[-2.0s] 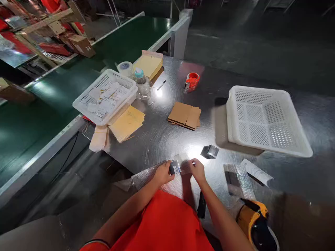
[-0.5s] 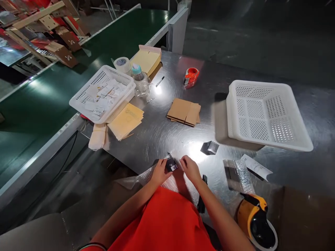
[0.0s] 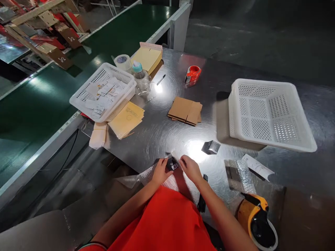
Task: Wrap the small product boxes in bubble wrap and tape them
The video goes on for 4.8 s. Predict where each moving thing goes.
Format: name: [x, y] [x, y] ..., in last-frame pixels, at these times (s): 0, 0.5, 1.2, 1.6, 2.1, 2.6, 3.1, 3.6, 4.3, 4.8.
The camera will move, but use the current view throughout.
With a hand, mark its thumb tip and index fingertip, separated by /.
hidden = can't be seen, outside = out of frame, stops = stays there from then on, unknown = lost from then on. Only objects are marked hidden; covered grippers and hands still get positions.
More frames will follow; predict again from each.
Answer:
small black product box: [172, 164] [168, 162] [169, 164] [182, 158] [175, 159] [170, 162] [183, 154] [187, 151] [184, 153] [179, 155]
long bubble wrap strip: [147, 176] [145, 176] [143, 176] [150, 175] [134, 180] [127, 183] [130, 183] [147, 176] [133, 183] [128, 182]
left hand: [170, 172]/[169, 159] [167, 169]/[166, 161] [166, 165]/[163, 171] [178, 160]/[176, 163] [171, 165]/[171, 166] [172, 164]/[170, 166] [158, 173]/[161, 164] [141, 174]/[142, 168] [156, 177]/[160, 170] [161, 184]/[167, 178]
right hand: [179, 160]/[179, 163] [169, 168]/[166, 169] [171, 164]/[172, 159] [181, 160]/[185, 154] [178, 162]/[180, 158] [174, 170]/[173, 164] [183, 159]/[183, 155] [188, 155]/[188, 151] [183, 157]/[188, 149] [179, 159]/[186, 149]

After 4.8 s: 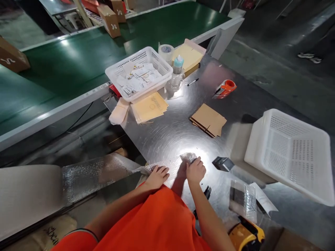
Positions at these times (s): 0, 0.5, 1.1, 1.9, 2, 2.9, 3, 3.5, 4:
small black product box: [190, 159] [182, 161] [173, 164] [184, 159] [184, 160] [187, 163] stops
long bubble wrap strip: [133, 166] [131, 167] [125, 167] [129, 169] [130, 169] [127, 169] [126, 170] [125, 172] [122, 172]
black utility knife: [206, 195] [206, 195] [206, 195] [206, 195] [206, 195] [207, 199] [209, 202] [178, 169] [177, 167]
left hand: [164, 180]/[170, 176] [163, 179]/[170, 176] [163, 180]/[167, 177] [166, 174]/[171, 170] [165, 174]/[171, 170] [167, 167]/[172, 162] [166, 168]/[173, 162] stops
right hand: [189, 163]/[199, 156] [184, 167]/[185, 162] [173, 171]/[178, 165] [186, 166]/[186, 160] [186, 167]/[186, 161] [205, 204]/[205, 203] [204, 205]/[205, 202] [179, 178]/[180, 169] [178, 172]/[179, 165]

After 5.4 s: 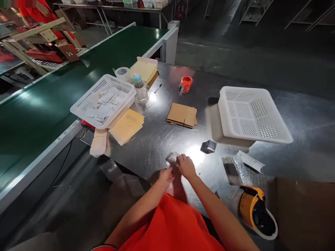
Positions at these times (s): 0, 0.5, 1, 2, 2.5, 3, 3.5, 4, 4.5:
small black product box: [173, 160] [175, 157] [181, 163] [172, 161] [171, 161] [179, 165] [178, 163] [178, 155] [174, 139]
yellow tape dispenser: [257, 211] [257, 211] [257, 211] [189, 172] [182, 174] [184, 191] [182, 188] [183, 178] [181, 148]
left hand: [174, 166]/[174, 167] [172, 160]/[174, 164] [174, 167]/[178, 162] [173, 169]/[176, 168] [169, 167]/[174, 156] [172, 169]/[179, 158] [170, 164]/[176, 158] [172, 162]/[178, 151] [173, 148]/[174, 133]
right hand: [178, 165]/[178, 160] [178, 162]/[179, 158] [193, 176]/[193, 173] [196, 177]/[193, 185] [186, 174]/[184, 182] [187, 196]/[184, 202] [186, 191]/[182, 197] [188, 182]/[185, 188] [185, 148]/[184, 155]

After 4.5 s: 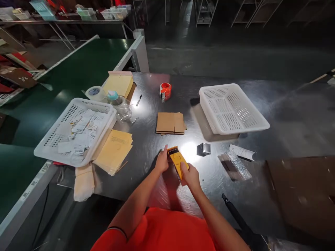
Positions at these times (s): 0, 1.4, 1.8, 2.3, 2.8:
yellow tape dispenser: [178, 162] [181, 171] [183, 175] [182, 163] [188, 171]
left hand: [170, 162]/[167, 145] [168, 157]/[167, 146] [168, 158]/[167, 148] [173, 153]/[169, 146] [174, 160]/[172, 155]
right hand: [183, 162]/[183, 169] [184, 173]/[184, 181] [186, 177]/[186, 185] [185, 165]/[184, 172] [189, 168]/[189, 175]

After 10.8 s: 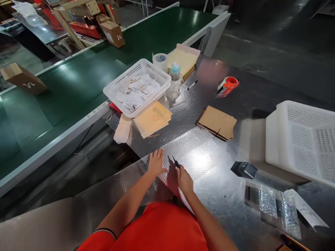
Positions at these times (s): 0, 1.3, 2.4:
long bubble wrap strip: [170, 162] [178, 159] [169, 166]
black utility knife: [177, 165] [169, 157] [249, 241]
left hand: [166, 169]/[165, 150] [163, 158]/[178, 149] [149, 185]/[154, 172]
right hand: [178, 168]/[177, 167] [169, 158]/[169, 157] [192, 185]/[189, 173]

